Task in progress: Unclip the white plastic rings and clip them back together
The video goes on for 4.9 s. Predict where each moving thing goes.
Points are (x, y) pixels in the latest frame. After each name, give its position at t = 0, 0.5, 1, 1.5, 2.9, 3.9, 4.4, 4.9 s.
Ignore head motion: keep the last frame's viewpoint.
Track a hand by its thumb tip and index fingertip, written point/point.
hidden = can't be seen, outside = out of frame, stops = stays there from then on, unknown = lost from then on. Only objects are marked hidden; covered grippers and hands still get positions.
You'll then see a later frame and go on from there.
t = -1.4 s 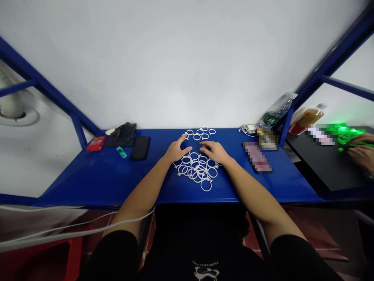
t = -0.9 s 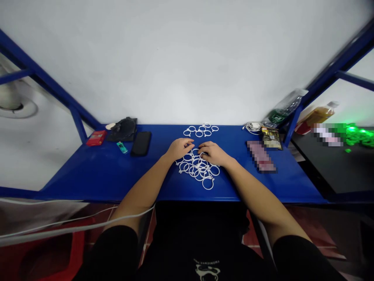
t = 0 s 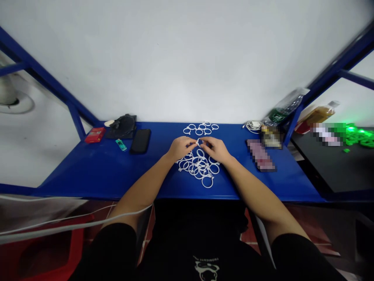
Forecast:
white plastic ring: (198, 143) (199, 143) (190, 140) (191, 135) stops
white plastic ring: hidden (201, 152) (201, 152) (200, 152) (201, 149) (224, 128) (214, 134) (199, 142)
left hand: (196, 144)/(197, 143) (200, 144)/(200, 146) (190, 141)/(194, 137) (195, 145)/(194, 136) (191, 134)/(188, 128) (194, 141)/(194, 135) (196, 141)/(197, 136) (199, 142)/(200, 143)
right hand: (201, 145)/(199, 141) (200, 143)/(199, 145) (201, 148)/(199, 147) (201, 147)/(199, 147) (207, 148)/(201, 148) (224, 129)/(223, 130) (213, 131)/(214, 134) (200, 143)/(199, 145)

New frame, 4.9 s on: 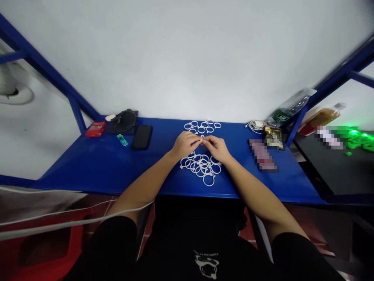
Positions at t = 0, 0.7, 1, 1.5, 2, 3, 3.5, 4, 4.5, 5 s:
white plastic ring: hidden hidden hidden (193, 147) (193, 139) (218, 133) (213, 135) stops
white plastic ring: hidden hidden hidden hidden hidden hidden (195, 150) (194, 147) (196, 143) (199, 143)
left hand: (201, 140)/(203, 141) (197, 144)/(198, 142) (198, 147)/(197, 144) (195, 146)/(196, 142) (194, 136)/(196, 135) (200, 145)/(201, 141) (201, 153)/(202, 149) (196, 148)/(200, 146) (196, 143)/(198, 144) (199, 144)/(202, 144)
right hand: (203, 141)/(202, 143) (206, 139)/(204, 135) (202, 147)/(200, 141) (202, 147)/(199, 144) (201, 146)/(198, 141) (216, 132)/(214, 133) (217, 134)/(217, 135) (211, 137)/(210, 135) (203, 144)/(202, 142) (202, 144)/(200, 143)

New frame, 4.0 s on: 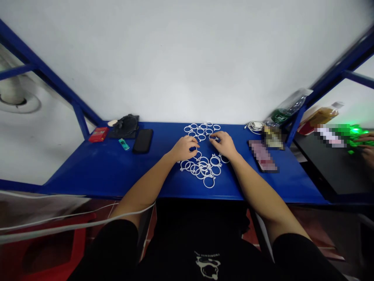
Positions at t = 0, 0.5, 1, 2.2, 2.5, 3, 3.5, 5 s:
white plastic ring: (193, 149) (195, 145) (199, 146) (199, 143) (181, 133) (187, 133) stops
white plastic ring: (225, 159) (225, 159) (225, 159) (225, 159) (225, 159) (225, 159) (225, 159) (204, 146)
left hand: (196, 151)/(200, 148) (196, 145)/(198, 146) (198, 146)/(201, 147) (198, 142)/(198, 143) (182, 132)/(183, 133) (187, 141)/(190, 135) (190, 141)/(191, 135) (201, 146)/(203, 146)
right hand: (210, 139)/(209, 137) (203, 146)/(201, 144) (201, 146)/(200, 145) (203, 143)/(201, 142) (209, 140)/(206, 140) (208, 143)/(204, 143) (217, 143)/(213, 140) (204, 144)/(202, 144)

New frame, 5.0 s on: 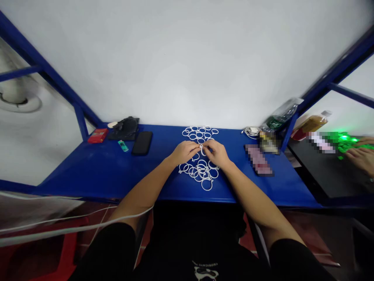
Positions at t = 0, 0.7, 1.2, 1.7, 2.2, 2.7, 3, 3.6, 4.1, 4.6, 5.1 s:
white plastic ring: (203, 149) (201, 150) (203, 148) (222, 136) stops
white plastic ring: (195, 157) (195, 157) (195, 157) (195, 157) (195, 157) (194, 153) (196, 147) (199, 143) (200, 146) (217, 146) (218, 143)
left hand: (200, 149)/(201, 149) (199, 149)/(199, 151) (199, 149)/(199, 150) (199, 156)/(199, 152) (198, 154)/(198, 150) (198, 154)/(197, 153) (195, 143)/(193, 145) (200, 146)/(201, 141) (201, 145)/(203, 145) (200, 153)/(201, 149) (200, 160)/(200, 153)
right hand: (203, 147)/(200, 147) (201, 150)/(200, 150) (205, 146)/(203, 146) (223, 133)/(225, 131) (186, 129)/(186, 124) (207, 145)/(205, 142) (200, 151)/(198, 145) (203, 145)/(199, 145) (203, 145)/(200, 146) (221, 136)/(219, 136) (216, 146)/(217, 144)

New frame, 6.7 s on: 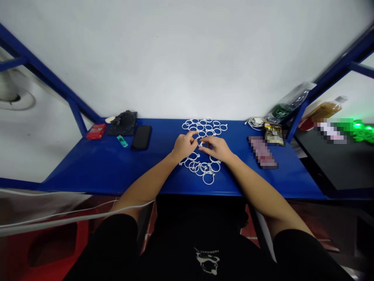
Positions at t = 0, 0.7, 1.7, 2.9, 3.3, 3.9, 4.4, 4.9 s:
white plastic ring: (199, 142) (202, 140) (175, 126) (185, 124) stops
white plastic ring: hidden hidden (213, 152) (204, 145) (202, 141) (201, 142) (199, 138) (170, 127)
left hand: (194, 139)/(198, 133) (201, 143)/(201, 144) (184, 132)/(181, 129) (203, 145)/(202, 145) (201, 142)/(201, 142) (200, 142)/(200, 143) (200, 142)/(202, 135) (181, 131)/(177, 122)
right hand: (200, 148)/(199, 141) (204, 141)/(200, 142) (207, 152)/(209, 150) (204, 141)/(202, 142) (204, 141)/(200, 139) (203, 143)/(200, 143) (204, 140)/(197, 138) (209, 141)/(206, 139)

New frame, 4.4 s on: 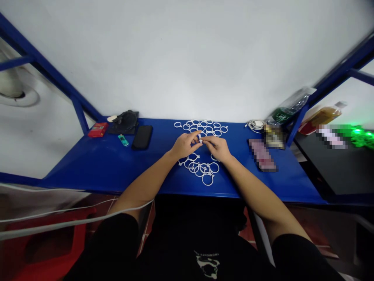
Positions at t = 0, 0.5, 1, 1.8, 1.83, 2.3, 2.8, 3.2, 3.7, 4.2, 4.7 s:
white plastic ring: (199, 139) (171, 127) (168, 125) (179, 125) stops
white plastic ring: (214, 156) (214, 156) (215, 156) (205, 144) (204, 144) (205, 144) (194, 135) (184, 131) stops
left hand: (200, 143)/(202, 136) (181, 132)/(178, 122) (180, 132)/(174, 125) (203, 149)/(206, 145) (203, 149)/(206, 147) (200, 144)/(203, 142) (190, 135)/(193, 133) (185, 132)/(185, 128) (202, 155)/(202, 147) (196, 148)/(194, 148) (195, 148)/(193, 148)
right hand: (204, 141)/(197, 139) (209, 143)/(206, 140) (215, 151)/(216, 148) (207, 144)/(210, 147) (207, 144)/(210, 148) (201, 149)/(199, 140) (205, 145)/(203, 141) (205, 147)/(203, 143) stops

